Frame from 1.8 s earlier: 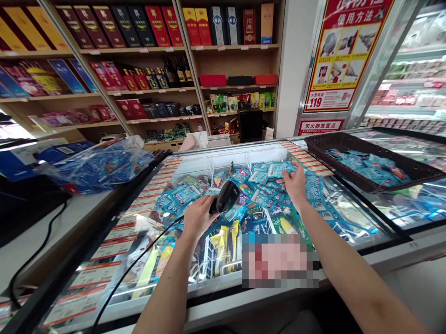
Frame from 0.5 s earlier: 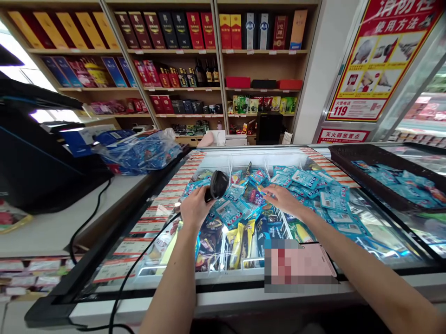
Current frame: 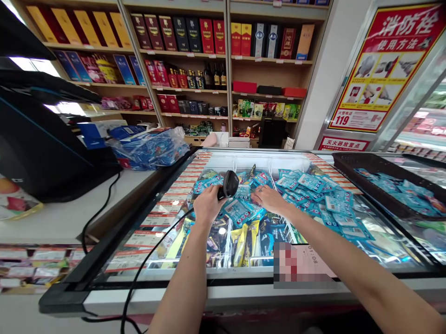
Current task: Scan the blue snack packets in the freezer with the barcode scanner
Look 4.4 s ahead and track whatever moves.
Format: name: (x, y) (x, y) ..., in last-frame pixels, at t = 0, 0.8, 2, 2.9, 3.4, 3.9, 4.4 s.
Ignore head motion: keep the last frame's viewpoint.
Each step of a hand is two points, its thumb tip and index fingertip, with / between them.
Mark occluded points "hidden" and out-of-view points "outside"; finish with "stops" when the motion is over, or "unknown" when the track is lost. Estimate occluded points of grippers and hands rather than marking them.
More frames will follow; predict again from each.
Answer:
black corded barcode scanner: (229, 186) (232, 186) (274, 193) (271, 196) (270, 196) (260, 190) (249, 186)
blue snack packet: (259, 197) (256, 184) (287, 184) (285, 183) (287, 183) (306, 177) (311, 181)
left hand: (226, 197)/(222, 188) (228, 198)/(225, 189) (265, 203)/(267, 192) (264, 205)/(265, 195) (263, 205)/(264, 195) (254, 200)/(254, 189) (244, 196)/(243, 185)
right hand: (252, 197)/(253, 197) (258, 189)/(262, 186) (305, 183)/(298, 176) (305, 182)/(299, 177) (305, 182)/(299, 176) (317, 178)/(317, 174) (317, 179)/(318, 175)

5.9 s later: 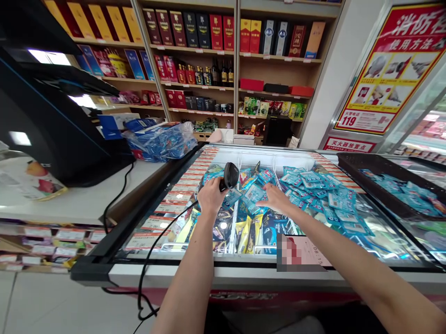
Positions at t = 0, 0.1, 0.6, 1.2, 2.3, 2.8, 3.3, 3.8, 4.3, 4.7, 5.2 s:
black corded barcode scanner: (229, 176) (231, 177) (247, 184) (269, 194) (261, 191) (251, 185) (236, 179) (219, 180) (198, 178) stops
blue snack packet: (254, 197) (264, 189) (289, 182) (291, 181) (295, 180) (298, 178) (297, 178) (297, 178) hidden hidden hidden
bunch of blue snack packets: (213, 176) (213, 176) (213, 176) (213, 176) (213, 176) (213, 176) (213, 176) (213, 176) (213, 176) (213, 176) (215, 188)
left hand: (228, 188)/(223, 180) (229, 189)/(224, 180) (241, 195)/(241, 185) (260, 202)/(262, 191) (253, 200)/(255, 189) (245, 195)/(245, 184) (233, 190)/(230, 180) (217, 191)/(212, 182) (198, 190)/(191, 184) (193, 190)/(185, 183) (197, 189)/(190, 183)
right hand: (258, 204)/(263, 191) (268, 199)/(271, 186) (300, 184)/(298, 175) (302, 181)/(299, 175) (300, 182)/(298, 177) (299, 183)/(304, 176) (297, 185)/(307, 176) (302, 181)/(301, 177) (242, 197)/(241, 185) (218, 189)/(223, 173) (209, 192)/(208, 178)

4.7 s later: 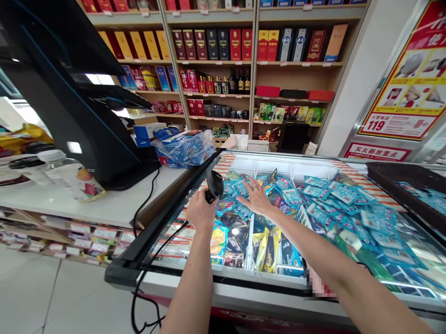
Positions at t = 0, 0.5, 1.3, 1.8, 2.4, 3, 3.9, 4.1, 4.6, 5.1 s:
black corded barcode scanner: (214, 186) (217, 185) (240, 194) (248, 199) (256, 191) (296, 195) (300, 200) (293, 195) (279, 187) (276, 188)
bunch of blue snack packets: (236, 194) (235, 196) (279, 200) (287, 202) (315, 197) stops
blue snack packet: hidden hidden hidden (292, 188) (311, 179) (335, 183) (332, 184) (334, 185) (336, 185) (333, 182)
left hand: (215, 198)/(208, 190) (218, 197)/(212, 190) (234, 205)/(232, 194) (241, 210)/(242, 199) (251, 203)/(250, 191) (288, 204)/(290, 193) (292, 208)/(294, 198) (285, 205)/(286, 193) (271, 198)/(271, 188) (269, 198)/(269, 188)
right hand: (239, 198)/(244, 181) (230, 201)/(228, 186) (266, 201)/(265, 190) (287, 193)/(283, 183) (311, 177)/(312, 179) (339, 190)/(341, 185) (339, 190)/(339, 187) (343, 190)/(348, 182) (337, 192)/(337, 184) (331, 195)/(330, 186)

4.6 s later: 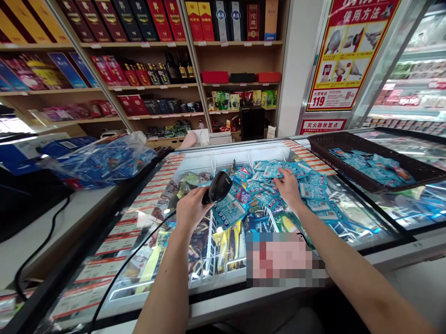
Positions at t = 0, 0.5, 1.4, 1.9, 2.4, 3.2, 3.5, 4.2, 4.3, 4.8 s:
black corded barcode scanner: (218, 187) (216, 188) (214, 187) (223, 191) (232, 196) (238, 199) (238, 198) (208, 184) (206, 185) (198, 184)
blue snack packet: (229, 212) (229, 212) (240, 209) (259, 189) (260, 178) (259, 178) (259, 178) (261, 178) (261, 179) hidden
left hand: (211, 202)/(209, 190) (209, 201)/(208, 191) (210, 200)/(206, 190) (216, 203)/(215, 192) (224, 208)/(224, 195) (229, 210)/(231, 199) (229, 210)/(230, 197) (208, 197)/(202, 189) (207, 197)/(200, 190) (201, 195)/(193, 189)
right hand: (275, 177)/(276, 169) (268, 182)/(268, 174) (249, 221)/(239, 200) (262, 183)/(264, 175) (269, 176)/(269, 178) (267, 177)/(271, 178) (267, 177)/(271, 177) (264, 182)/(264, 174) (264, 182)/(264, 174) (244, 192)/(243, 184)

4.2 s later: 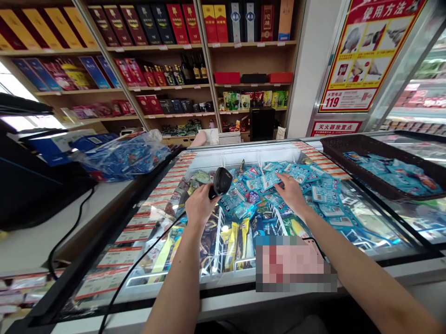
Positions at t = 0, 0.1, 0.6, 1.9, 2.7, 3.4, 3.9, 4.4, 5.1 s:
black corded barcode scanner: (220, 182) (218, 182) (211, 181) (218, 181) (247, 195) (244, 193) (239, 191) (237, 191) (230, 186)
blue snack packet: hidden hidden (237, 193) (263, 185) (276, 177) (278, 175) (284, 172) (273, 176) (273, 176)
left hand: (220, 195)/(214, 187) (218, 194)/(212, 187) (213, 192)/(206, 186) (218, 195)/(212, 187) (238, 207)/(239, 195) (236, 206)/(237, 194) (232, 203)/(232, 192) (231, 203)/(230, 192) (228, 197)/(223, 188)
right hand: (275, 183)/(275, 174) (275, 183)/(276, 175) (255, 192)/(254, 183) (263, 184)/(268, 175) (278, 182)/(283, 178) (280, 180)/(287, 172) (281, 180)/(291, 166) (274, 185)/(286, 169) (254, 209)/(249, 204)

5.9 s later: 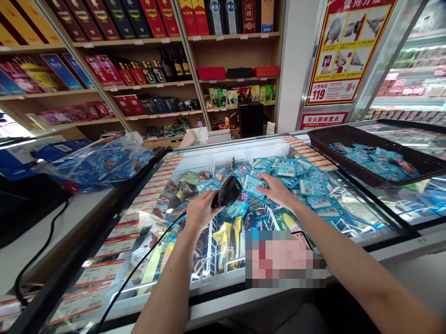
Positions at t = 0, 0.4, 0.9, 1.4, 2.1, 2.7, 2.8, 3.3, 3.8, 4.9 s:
black corded barcode scanner: (228, 192) (234, 197) (235, 197) (236, 197) (236, 196) (237, 194) (237, 194) (239, 195) stops
blue snack packet: (254, 186) (256, 180) (256, 180) (256, 180) (260, 174) (257, 176) (258, 175) (258, 176) (260, 178) (264, 173)
left hand: (222, 205)/(221, 193) (225, 210)/(227, 196) (228, 210)/(228, 197) (227, 210)/(228, 198) (227, 210)/(228, 197) (230, 208)/(230, 195) (230, 208)/(230, 195) (232, 207)/(232, 195) stops
right hand: (257, 188)/(255, 178) (261, 179)/(258, 173) (261, 180)/(258, 174) (261, 180)/(258, 173) (267, 174)/(264, 167) (266, 176)/(262, 168) (266, 175)/(264, 169) (266, 175)/(264, 170) (268, 175)/(265, 170) (271, 172)/(269, 168)

